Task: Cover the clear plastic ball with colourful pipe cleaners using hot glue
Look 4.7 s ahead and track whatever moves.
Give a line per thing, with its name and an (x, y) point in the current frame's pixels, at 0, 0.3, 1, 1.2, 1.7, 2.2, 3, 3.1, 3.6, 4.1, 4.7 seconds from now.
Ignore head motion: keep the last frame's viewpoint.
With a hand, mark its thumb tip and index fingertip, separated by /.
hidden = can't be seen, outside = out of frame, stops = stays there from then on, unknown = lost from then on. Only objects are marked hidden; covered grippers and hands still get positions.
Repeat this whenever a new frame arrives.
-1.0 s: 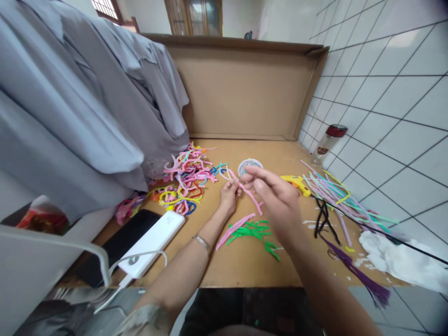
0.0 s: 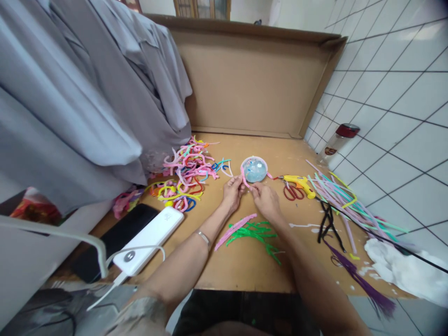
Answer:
long pink pipe cleaner: (247, 185) (247, 185) (255, 184) (256, 185) (255, 185) (254, 187) (247, 185) (244, 185) (254, 178) (254, 182) (254, 183)
left hand: (245, 175)/(244, 181) (243, 173)/(243, 179) (247, 177)/(250, 185) (253, 182)/(252, 183) (251, 185)/(254, 188) (240, 179)/(241, 182) (237, 169)/(236, 177) (229, 165)/(227, 173) (233, 172)/(232, 175) (241, 178)/(242, 182) (243, 179)/(245, 176)
right hand: (252, 187)/(250, 190) (253, 187)/(252, 191) (256, 183)/(251, 184) (255, 183)/(251, 183) (256, 189)/(253, 188) (255, 188)/(253, 187) (252, 188)/(248, 191) (252, 188)/(248, 192) (265, 181)/(261, 187) stops

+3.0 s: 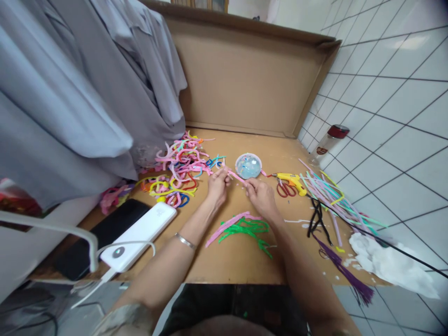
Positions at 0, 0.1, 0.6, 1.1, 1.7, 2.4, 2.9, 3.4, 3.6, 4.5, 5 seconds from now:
long pink pipe cleaner: (242, 181) (238, 181) (248, 175) (248, 179) (248, 179) (256, 183) (252, 164) (250, 154) (249, 152) (250, 166) (250, 166)
left hand: (232, 165)/(230, 174) (223, 161)/(221, 169) (227, 168)/(227, 171) (236, 174)/(237, 178) (237, 175)/(240, 172) (245, 181)/(243, 187) (236, 159)/(234, 168) (235, 152)/(235, 155) (233, 151)/(235, 154) (236, 171)/(238, 173) (236, 169)/(235, 172)
right hand: (246, 184)/(242, 188) (246, 184)/(242, 188) (259, 178)/(255, 183) (255, 180)/(255, 186) (256, 179)/(255, 184) (261, 185)/(265, 191) (270, 166)/(270, 173) (268, 153)/(266, 157) (266, 153)/(263, 157) (264, 177)/(260, 176) (262, 177)/(261, 174)

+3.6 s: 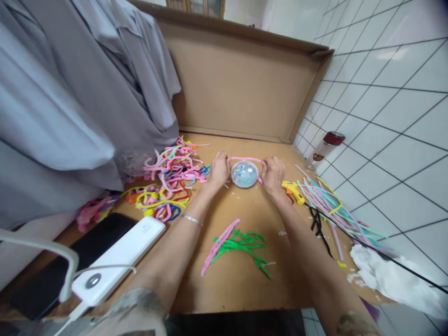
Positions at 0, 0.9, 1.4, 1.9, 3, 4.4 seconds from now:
long pink pipe cleaner: (246, 160) (246, 175) (247, 174) (244, 172) (245, 183) (245, 180)
left hand: (229, 158)/(230, 162) (232, 179)/(234, 182) (232, 178)/(231, 181) (229, 178)/(230, 176) (243, 184)/(243, 184) (243, 186)/(240, 186)
right hand: (264, 161)/(260, 164) (262, 186)/(257, 185) (259, 185)/(258, 182) (257, 186)/(253, 181) (253, 188)/(250, 179) (250, 185)/(252, 182)

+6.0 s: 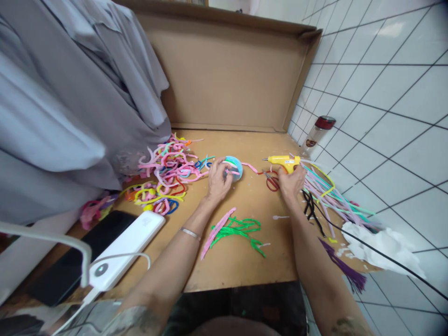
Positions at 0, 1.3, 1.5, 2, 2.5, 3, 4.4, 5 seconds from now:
yellow hot glue gun: (284, 162) (261, 164) (261, 165) (261, 165) (261, 165) (261, 165) (261, 164) (274, 162)
right hand: (282, 169)/(291, 166) (262, 172)/(265, 169) (262, 172)/(266, 169) (263, 173)/(266, 169) (263, 172)/(266, 169) (263, 172)/(266, 169) (263, 172)/(266, 169) (271, 170)/(277, 167)

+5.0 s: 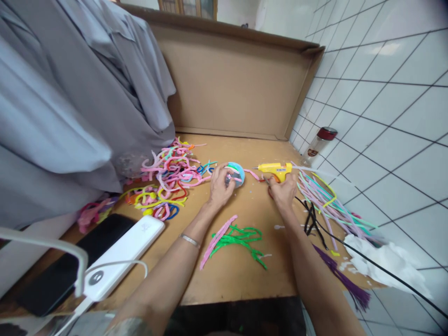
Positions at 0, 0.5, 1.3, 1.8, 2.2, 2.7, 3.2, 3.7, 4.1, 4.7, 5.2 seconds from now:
yellow hot glue gun: (276, 170) (287, 177) (291, 177) (273, 182) (277, 181) (282, 180) (282, 182) stops
right hand: (272, 177)/(278, 175) (284, 182)/(293, 181) (286, 183)/(300, 183) (271, 189)/(280, 185) unknown

